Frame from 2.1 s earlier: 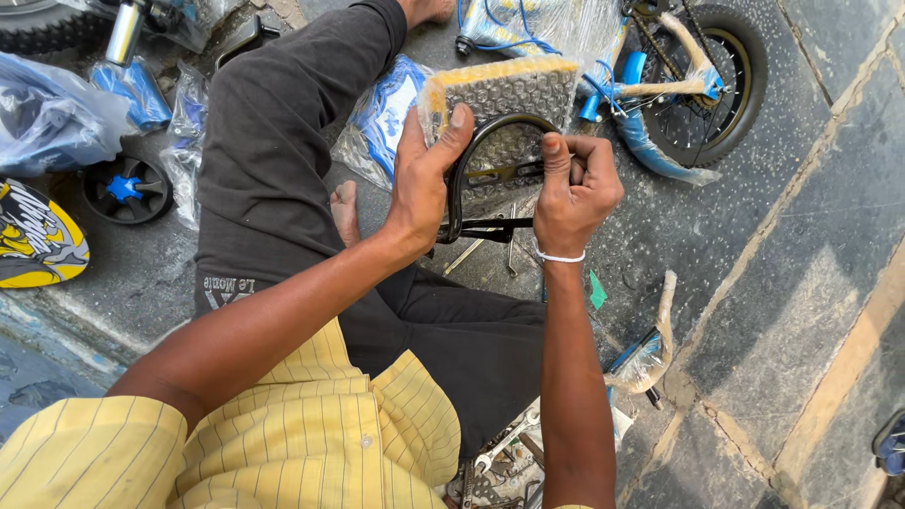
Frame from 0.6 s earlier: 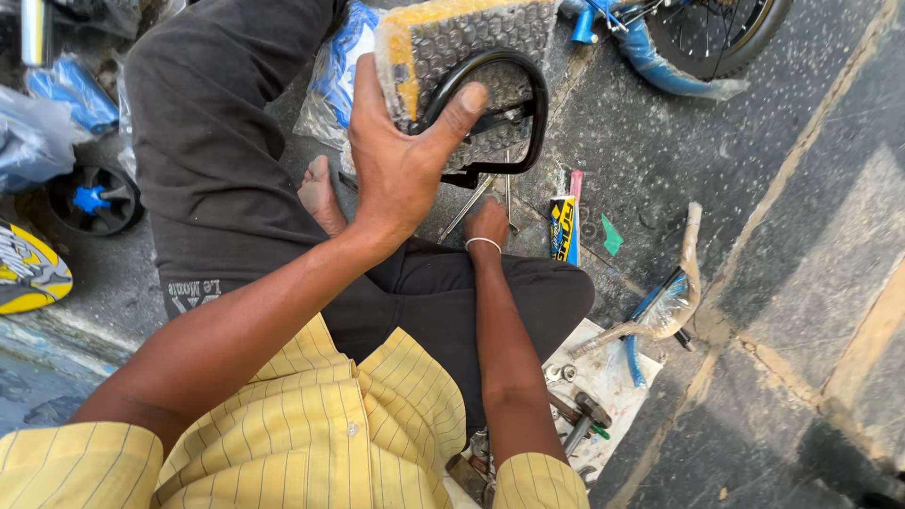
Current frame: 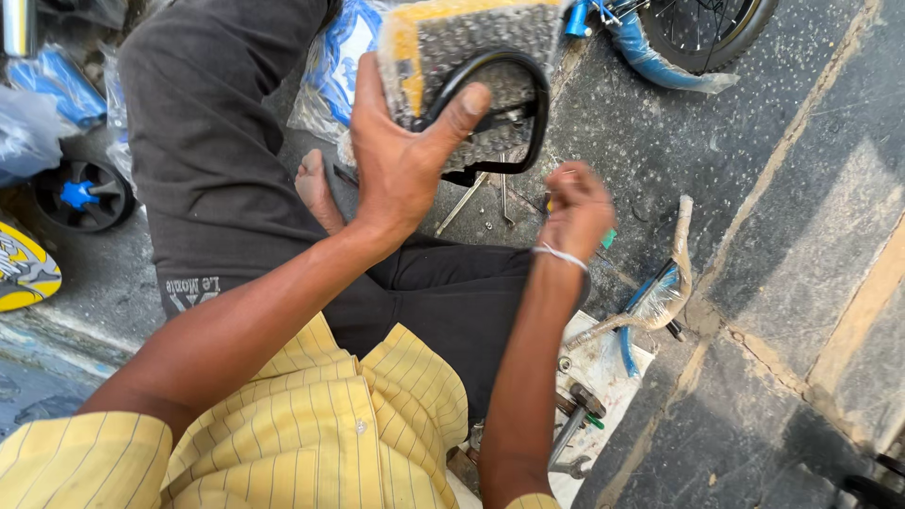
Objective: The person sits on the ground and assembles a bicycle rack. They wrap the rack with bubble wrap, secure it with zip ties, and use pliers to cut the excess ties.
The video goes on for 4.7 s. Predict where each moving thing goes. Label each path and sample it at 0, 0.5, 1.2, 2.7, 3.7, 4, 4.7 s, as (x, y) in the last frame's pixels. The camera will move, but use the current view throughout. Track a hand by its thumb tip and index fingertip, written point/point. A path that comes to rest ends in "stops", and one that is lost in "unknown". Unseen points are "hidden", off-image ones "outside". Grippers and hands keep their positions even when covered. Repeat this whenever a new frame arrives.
black bicycle rack with bubble-wrapped yellow seat pad: (474, 88) (481, 83) (478, 86) (488, 88) (453, 65) (455, 70) (466, 81)
left hand: (480, 98)/(430, 65) (489, 114)/(436, 72) (490, 135)/(435, 85) (487, 126)/(434, 79) (445, 74)/(404, 46) (456, 91)/(410, 61) (462, 106)/(418, 73)
right hand: (566, 172)/(574, 162) (535, 129)/(538, 114) (521, 140)/(527, 139) (560, 141)/(545, 169) (517, 153)/(526, 151) (462, 151)/(461, 128) (494, 125)/(490, 112)

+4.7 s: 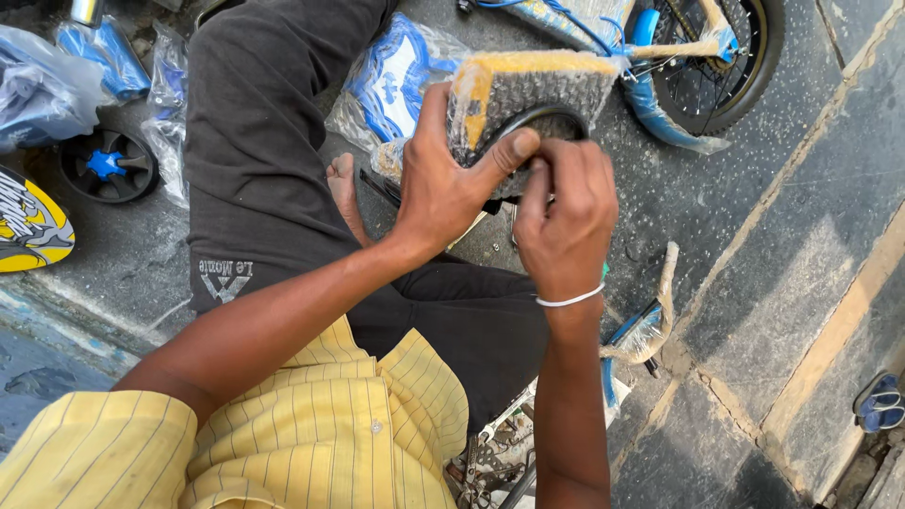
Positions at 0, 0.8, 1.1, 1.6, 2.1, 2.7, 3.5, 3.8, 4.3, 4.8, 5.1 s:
black bicycle rack with bubble-wrapped yellow seat pad: (530, 116) (527, 113) (525, 112) (527, 115) (526, 108) (521, 110) (526, 126) (520, 112) (494, 92) (689, 83) (638, 158)
left hand: (531, 139)/(482, 101) (525, 138)/(484, 106) (522, 136)/(483, 98) (523, 144)/(482, 102) (524, 138)/(481, 99) (523, 133)/(482, 100) (517, 152)/(476, 106) (516, 143)/(474, 102) outside unknown
right hand: (547, 159)/(547, 147) (513, 172)/(519, 159) (514, 172)/(517, 156) (519, 155)/(524, 169) (522, 146)/(524, 169) (530, 155)/(563, 136) (581, 155)/(580, 157) (550, 148)/(553, 165) (510, 197)/(556, 171) (644, 215)/(685, 206) (640, 259)/(738, 240)

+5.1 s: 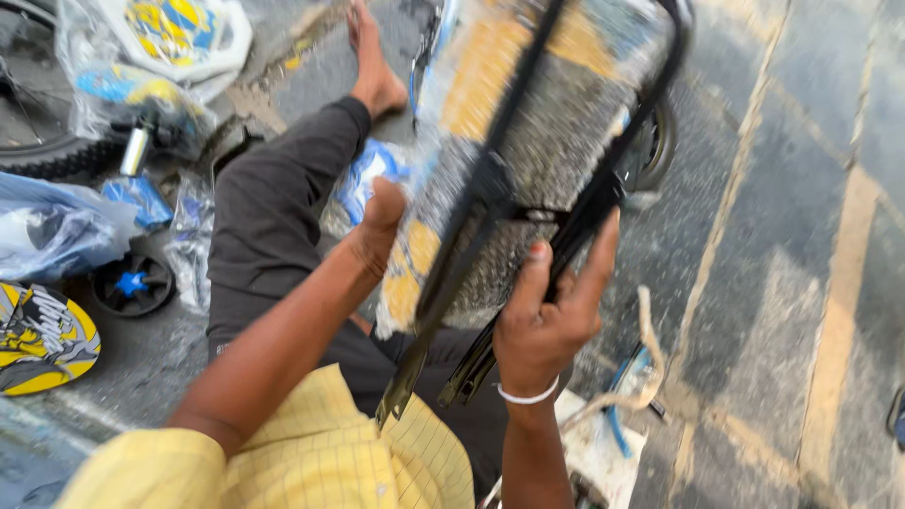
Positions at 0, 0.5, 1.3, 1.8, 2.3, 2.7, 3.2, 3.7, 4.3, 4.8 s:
black bicycle rack with bubble-wrapped yellow seat pad: (516, 177) (433, 213) (423, 216) (417, 221) (410, 206) (445, 219) (466, 208) (461, 212) (422, 277) (419, 291)
left hand: (383, 90)/(436, 104) (350, 201)/(394, 202) (356, 199)/(399, 205) (351, 206)/(395, 198) (329, 207)/(372, 202) (347, 216)/(392, 198) (329, 279)/(388, 229) (381, 247)/(412, 210) (369, 312)/(351, 263) (388, 321)/(363, 275)
right hand: (544, 252)/(608, 220) (470, 263)/(509, 221) (456, 271)/(496, 234) (447, 270)/(491, 234) (441, 258)/(490, 224) (474, 248)/(467, 240) (533, 221)/(501, 202) (549, 296)/(608, 244) (452, 381)/(466, 236) (436, 385)/(473, 254)

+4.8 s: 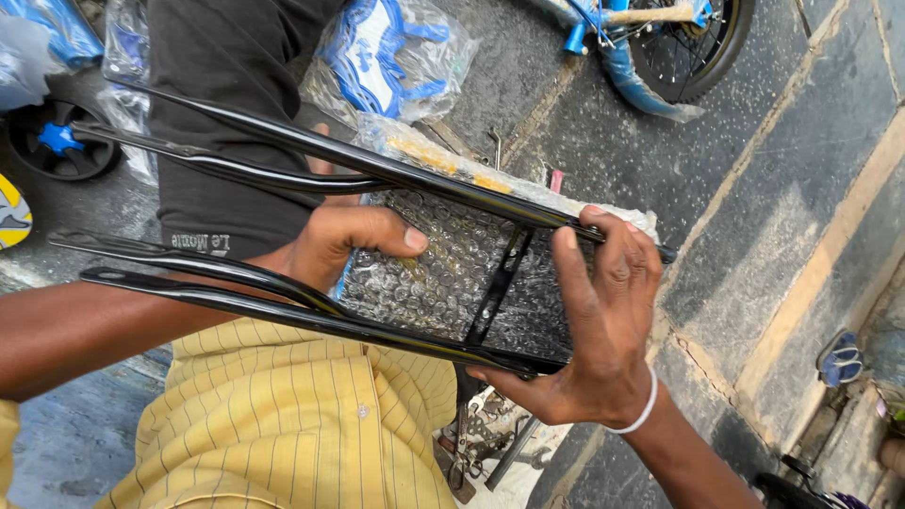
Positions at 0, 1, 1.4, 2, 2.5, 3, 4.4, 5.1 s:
black bicycle rack with bubble-wrapped yellow seat pad: (474, 269) (679, 196) (576, 185) (466, 124) (493, 174) (519, 221) (512, 263) (510, 260)
left hand: (426, 297)/(407, 239) (471, 212)/(526, 160) (569, 218)/(571, 62) (425, 69)/(440, 61) (474, 134)/(486, 117) (528, 202)/(516, 151) (531, 248)/(513, 215) (531, 247)/(504, 193)
right hand: (471, 376)/(562, 241) (702, 270)/(674, 230) (602, 220)/(599, 182) (532, 178)/(516, 188) (505, 208)/(503, 212) (633, 226)/(640, 217) (522, 270)/(524, 258) (512, 270)/(527, 259)

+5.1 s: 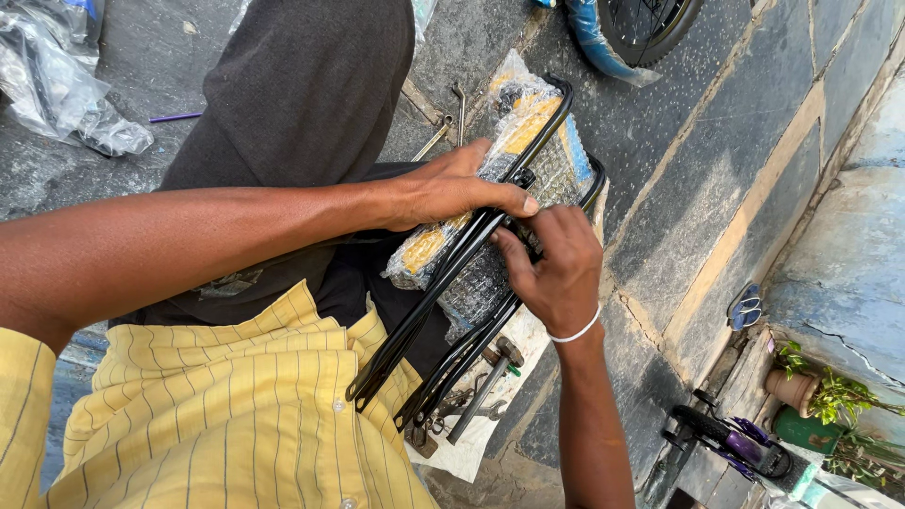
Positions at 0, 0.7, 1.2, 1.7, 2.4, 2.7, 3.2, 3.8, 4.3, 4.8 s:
black bicycle rack with bubble-wrapped yellow seat pad: (495, 219) (497, 222) (500, 221) (547, 223) (534, 219) (534, 219) (532, 220) (539, 216) (540, 214) (555, 213)
left hand: (522, 207)/(484, 149) (522, 213)/(481, 143) (529, 222)/(488, 141) (553, 229)/(540, 132) (556, 205)/(556, 123) (558, 205)/(552, 125) (553, 203)/(552, 124) (556, 200)/(556, 131) (549, 203)/(551, 133) (495, 239)/(544, 150)
right hand: (500, 230)/(517, 219) (593, 203)/(597, 201) (581, 208)/(585, 208) (624, 245)/(633, 243) (590, 220)/(586, 213) (556, 228)/(556, 227) (552, 223)/(561, 222) (550, 223)/(565, 223) (552, 222)/(563, 226) (557, 228)/(577, 214)

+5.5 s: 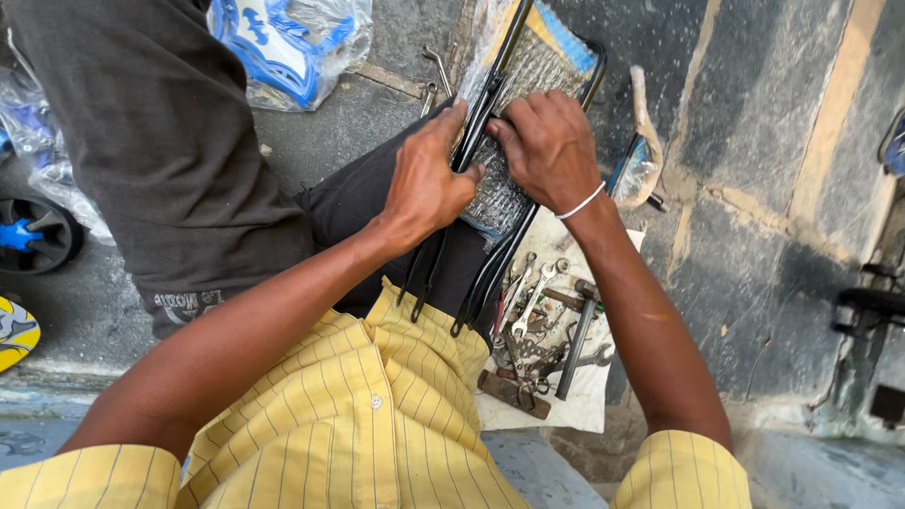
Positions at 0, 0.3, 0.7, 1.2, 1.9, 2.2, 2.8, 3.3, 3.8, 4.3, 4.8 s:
black bicycle rack with bubble-wrapped yellow seat pad: (512, 134) (506, 141) (476, 152) outside outside outside (339, 6) (346, 8) (341, 13) (342, 19) outside
pliers with pink handles: (508, 301) (508, 301) (508, 301) (467, 240) (389, 123) (378, 106) (379, 132) (387, 129) (381, 112) (379, 120) (386, 140)
left hand: (479, 168)/(459, 99) (479, 173)/(452, 84) (476, 98)/(467, 108) outside outside (316, 8)/outside (333, 27)/outside (334, 23)/outside (333, 25)/outside (334, 26)/(300, 3) (343, 11)/outside
right hand: (494, 126)/(516, 128) (540, 115)/(558, 111) (510, 240)/(511, 239) (497, 297)/(501, 294) (387, 175)/(383, 151) (384, 156)/(387, 121) (375, 178)/(381, 152) (375, 160)/(373, 138) (388, 162)/(395, 128) (383, 172)/(388, 138) (379, 179)/(374, 157)

